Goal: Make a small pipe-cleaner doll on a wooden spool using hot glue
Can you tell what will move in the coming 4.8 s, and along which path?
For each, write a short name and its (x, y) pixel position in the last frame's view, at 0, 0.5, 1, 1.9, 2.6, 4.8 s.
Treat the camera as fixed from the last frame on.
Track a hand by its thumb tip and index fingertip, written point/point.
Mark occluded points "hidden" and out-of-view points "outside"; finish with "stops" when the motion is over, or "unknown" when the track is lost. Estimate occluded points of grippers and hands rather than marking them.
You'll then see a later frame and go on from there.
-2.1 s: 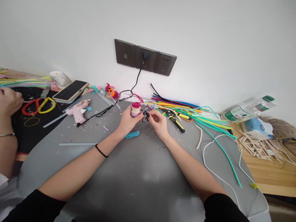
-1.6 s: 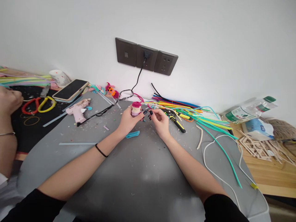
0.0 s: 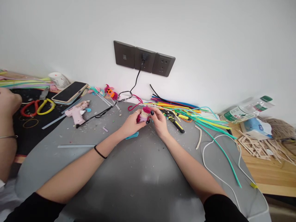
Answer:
pink pipe-cleaner spool doll: (144, 115) (145, 116) (146, 117) (127, 101) (119, 96) (70, 109)
folded light blue pipe cleaner: (132, 136) (132, 136) (132, 136) (132, 136) (130, 137) (145, 121)
left hand: (147, 122)/(147, 114) (148, 125)/(149, 115) (148, 125)/(149, 116) (134, 108)/(130, 101) (127, 100)/(122, 95) (85, 116)/(67, 105)
right hand: (150, 112)/(148, 109) (151, 112)/(149, 111) (150, 112)/(148, 112) (162, 109)/(161, 112) (138, 141)/(131, 135) (87, 111)/(87, 109)

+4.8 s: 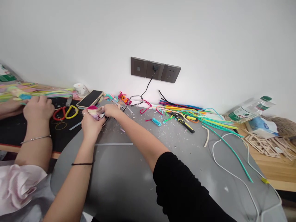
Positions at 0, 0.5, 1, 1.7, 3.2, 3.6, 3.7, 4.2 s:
pink pipe-cleaner spool doll: (93, 113) (92, 110) (78, 108) (79, 110) (80, 113) (84, 114) (95, 114) (135, 114)
pink hot glue gun: (101, 112) (101, 109) (93, 105) (101, 108) (93, 104) (102, 113) stops
small light blue pipe-cleaner scrap: hidden hidden (101, 106) (111, 103) hidden hidden hidden hidden
left hand: (105, 119)/(91, 109) (102, 116)/(89, 105) (95, 115)/(72, 102) (98, 112)/(80, 105) (94, 107)/(86, 107) (97, 113)/(85, 113) unknown
right hand: (104, 114)/(104, 113) (103, 112)/(103, 112) (103, 111)/(104, 112) (112, 104)/(111, 106) (160, 129)/(161, 125) (175, 145)/(168, 137) (172, 145)/(163, 138) (185, 93)/(156, 100)

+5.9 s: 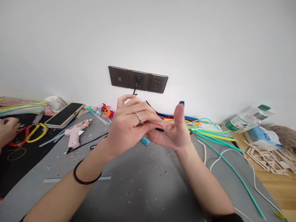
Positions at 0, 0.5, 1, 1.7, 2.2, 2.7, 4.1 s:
left hand: (160, 117)/(161, 125) (159, 118)/(161, 124) (159, 118)/(162, 126) (158, 120)/(164, 118) (160, 118)/(160, 124) (151, 114)/(156, 125) (143, 104)/(154, 103)
right hand: (181, 102)/(135, 132) (181, 102)/(144, 136) (179, 101)/(138, 129) (179, 97)/(127, 115) (173, 100)/(125, 120) (166, 100)/(126, 118) (171, 97)/(128, 105)

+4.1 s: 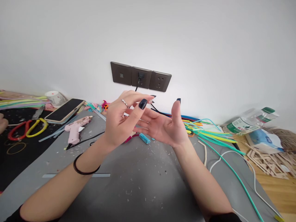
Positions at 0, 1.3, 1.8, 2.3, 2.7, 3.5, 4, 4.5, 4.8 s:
left hand: (146, 102)/(157, 102) (147, 103)/(151, 104) (148, 111)/(156, 116) (163, 130)/(168, 133) (160, 120)/(166, 131) (149, 110)/(149, 116) (156, 114)/(160, 123) (144, 99)/(144, 109) (156, 114)/(162, 122)
right hand: (175, 96)/(130, 103) (166, 99)/(127, 122) (176, 100)/(120, 136) (187, 103)/(135, 146) (177, 101)/(134, 135) (178, 99)/(126, 116) (176, 99)/(124, 114) (175, 100)/(124, 113) (172, 103)/(128, 120)

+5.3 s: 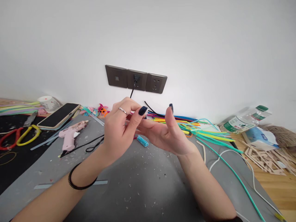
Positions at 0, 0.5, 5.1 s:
left hand: (143, 109)/(144, 119) (147, 120)/(154, 126) (160, 126)/(165, 131)

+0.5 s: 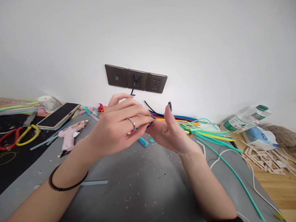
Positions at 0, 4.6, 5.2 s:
left hand: (146, 120)/(154, 125) (160, 126)/(165, 130) (159, 127)/(165, 131)

